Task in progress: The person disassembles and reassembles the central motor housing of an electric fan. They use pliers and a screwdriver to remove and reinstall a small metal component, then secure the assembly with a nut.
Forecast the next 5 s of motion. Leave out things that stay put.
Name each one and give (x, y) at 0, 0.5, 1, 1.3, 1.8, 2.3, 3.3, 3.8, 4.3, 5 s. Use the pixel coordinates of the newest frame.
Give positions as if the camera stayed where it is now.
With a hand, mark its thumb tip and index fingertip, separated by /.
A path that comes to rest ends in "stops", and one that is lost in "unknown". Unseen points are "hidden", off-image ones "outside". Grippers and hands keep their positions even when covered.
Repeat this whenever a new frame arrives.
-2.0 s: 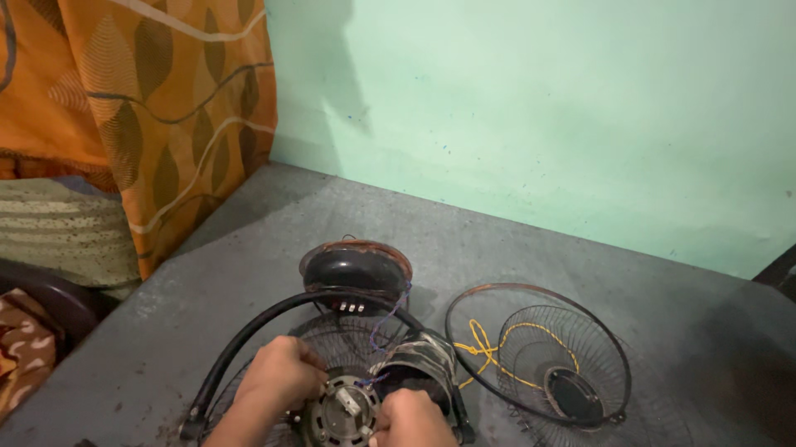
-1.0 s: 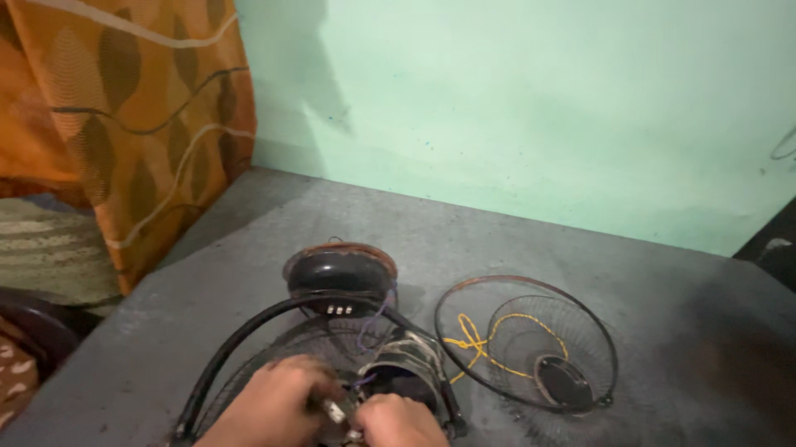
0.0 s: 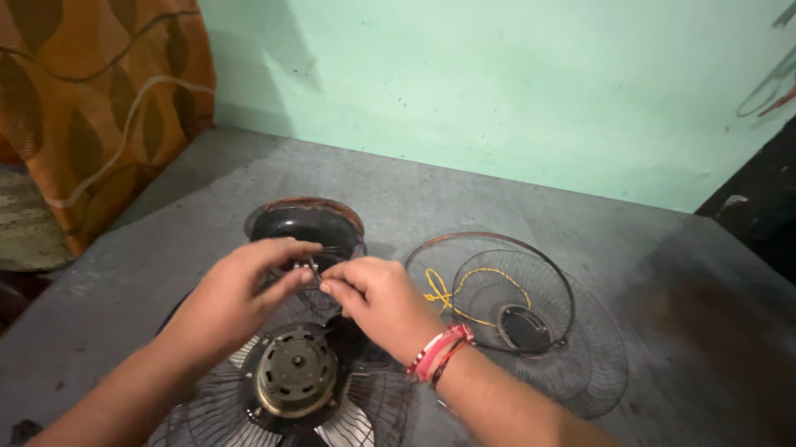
small U-shaped metal bracket: (313, 267) (324, 270) (346, 282) (389, 287) (423, 272) (380, 249) (274, 273) (295, 337) (292, 287) (295, 273)
left hand: (305, 280)/(309, 252) (305, 258)/(319, 265) (333, 273)/(345, 286) (374, 281)/(388, 289) (399, 266)/(406, 274) (356, 243)/(366, 251) (245, 300)/(239, 290) (268, 348)/(269, 334) (266, 304)/(259, 295) (260, 282)/(265, 268)
right hand: (328, 290)/(327, 284) (339, 273)/(351, 273) (361, 286)/(369, 279) (405, 292)/(410, 300) (452, 274)/(449, 279) (406, 243)/(410, 257) (303, 293)/(302, 307) (308, 372)/(315, 372) (305, 324)/(312, 335) (315, 308)/(325, 302)

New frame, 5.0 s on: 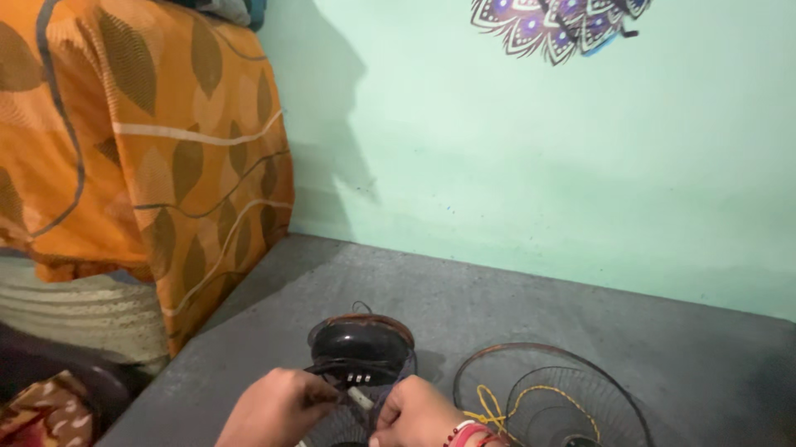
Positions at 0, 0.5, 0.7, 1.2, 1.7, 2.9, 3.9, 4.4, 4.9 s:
small U-shaped metal bracket: (359, 399) outside outside outside outside outside outside outside outside
left hand: (327, 410)/(333, 393) outside outside outside outside outside outside outside outside
right hand: (377, 441)/(386, 431) outside outside outside outside outside outside outside outside

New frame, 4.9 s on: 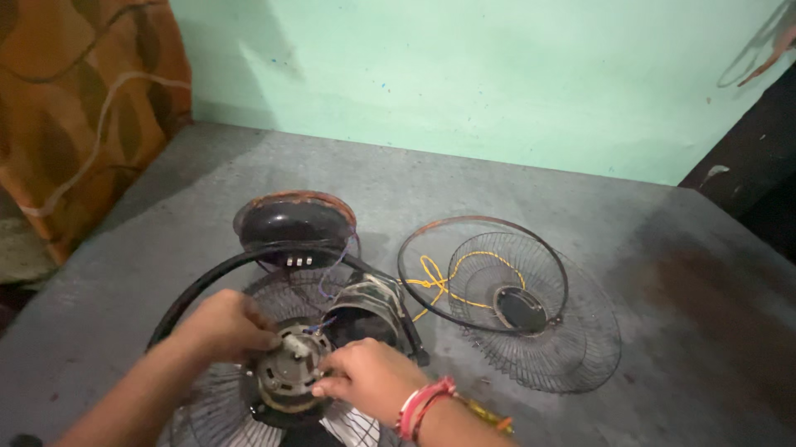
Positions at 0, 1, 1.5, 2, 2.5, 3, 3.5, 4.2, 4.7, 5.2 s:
small U-shaped metal bracket: (296, 348) (313, 348) (313, 348) (313, 348) (313, 348) (313, 348) (313, 348) (290, 350) (289, 353) (285, 357)
left hand: (273, 344)/(272, 337) (459, 380)/(453, 365) (452, 408)/(440, 407) (450, 413)/(438, 406) (457, 417)/(446, 409) (408, 338)/(393, 328) (283, 388)/(240, 323) (294, 378)/(264, 339) (291, 376)/(260, 338) (289, 374)/(258, 335)
right hand: (323, 389)/(331, 377) (456, 373)/(450, 375) (462, 404)/(462, 402) (487, 405)/(479, 406) outside (448, 367)/(437, 363) (325, 358)/(313, 356) (313, 373)/(312, 368) (322, 377)/(311, 374) (307, 377)/(304, 361)

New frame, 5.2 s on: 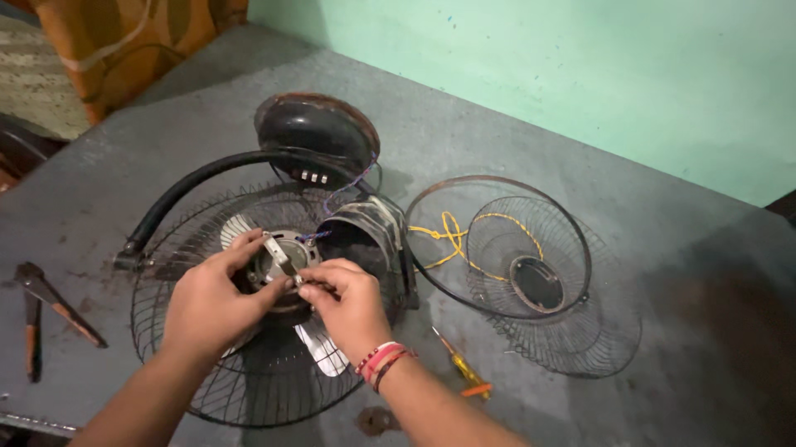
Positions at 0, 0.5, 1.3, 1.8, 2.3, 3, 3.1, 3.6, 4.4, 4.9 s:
small U-shaped metal bracket: (277, 253) (289, 253) (285, 252) (286, 249) (287, 253) (288, 253) (289, 255) (291, 254) stops
right hand: (302, 290)/(302, 274) (303, 293)/(305, 281) (298, 289)/(310, 284) (305, 288)/(302, 288) (314, 287)/(314, 283) (313, 300)/(309, 278) (312, 307)/(311, 269) (302, 290)/(304, 279) (297, 286)/(307, 282) (291, 287)/(310, 280)

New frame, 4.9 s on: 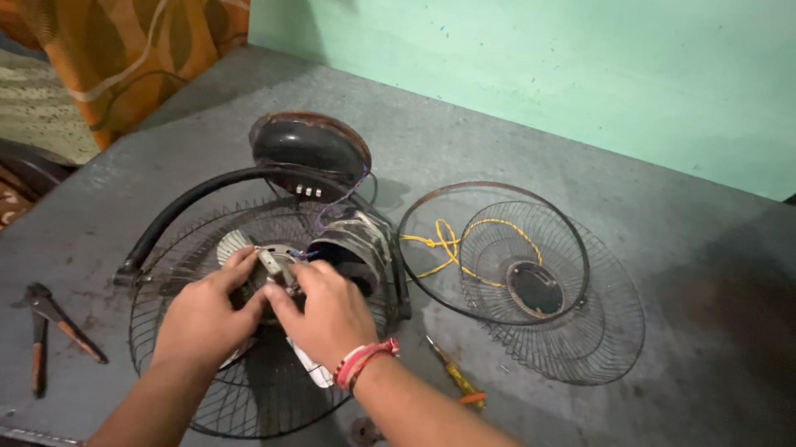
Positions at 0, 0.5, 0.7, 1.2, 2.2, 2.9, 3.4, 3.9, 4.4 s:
right hand: (271, 295)/(293, 288) (293, 296)/(294, 289) (293, 304)/(296, 299) (281, 295)/(301, 295) (283, 297)/(285, 290) (295, 305)/(302, 295) (293, 300)/(294, 293) (284, 302)/(298, 295) (283, 305)/(300, 306)

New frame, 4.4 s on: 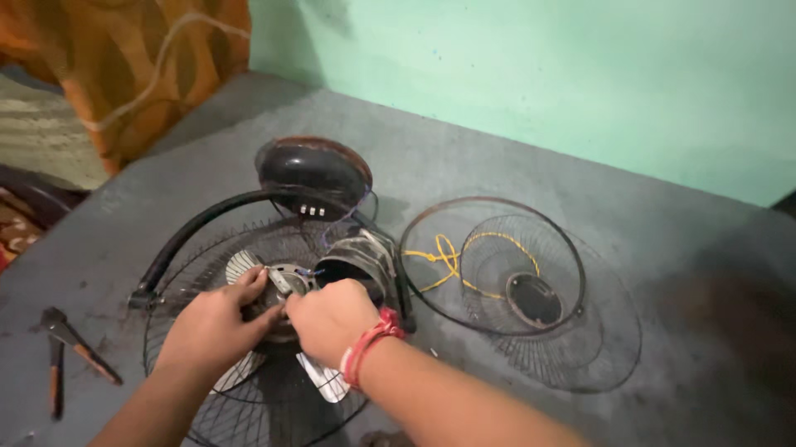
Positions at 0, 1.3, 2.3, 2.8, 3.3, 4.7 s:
small U-shaped metal bracket: (281, 282) hidden (267, 270) (299, 284) (295, 295) hidden
small metal nut: hidden hidden (269, 250) (282, 260) hidden hidden
left hand: (280, 307)/(263, 268) (446, 395)/(430, 375) (238, 268)/(233, 262) (275, 264)/(273, 272) (267, 265)/(266, 271) (267, 271)/(260, 274)
right hand: (294, 315)/(310, 316) (494, 422)/(485, 423) (275, 245)/(275, 237) (284, 257)/(288, 252) (276, 258)/(274, 253) (265, 265)/(272, 266)

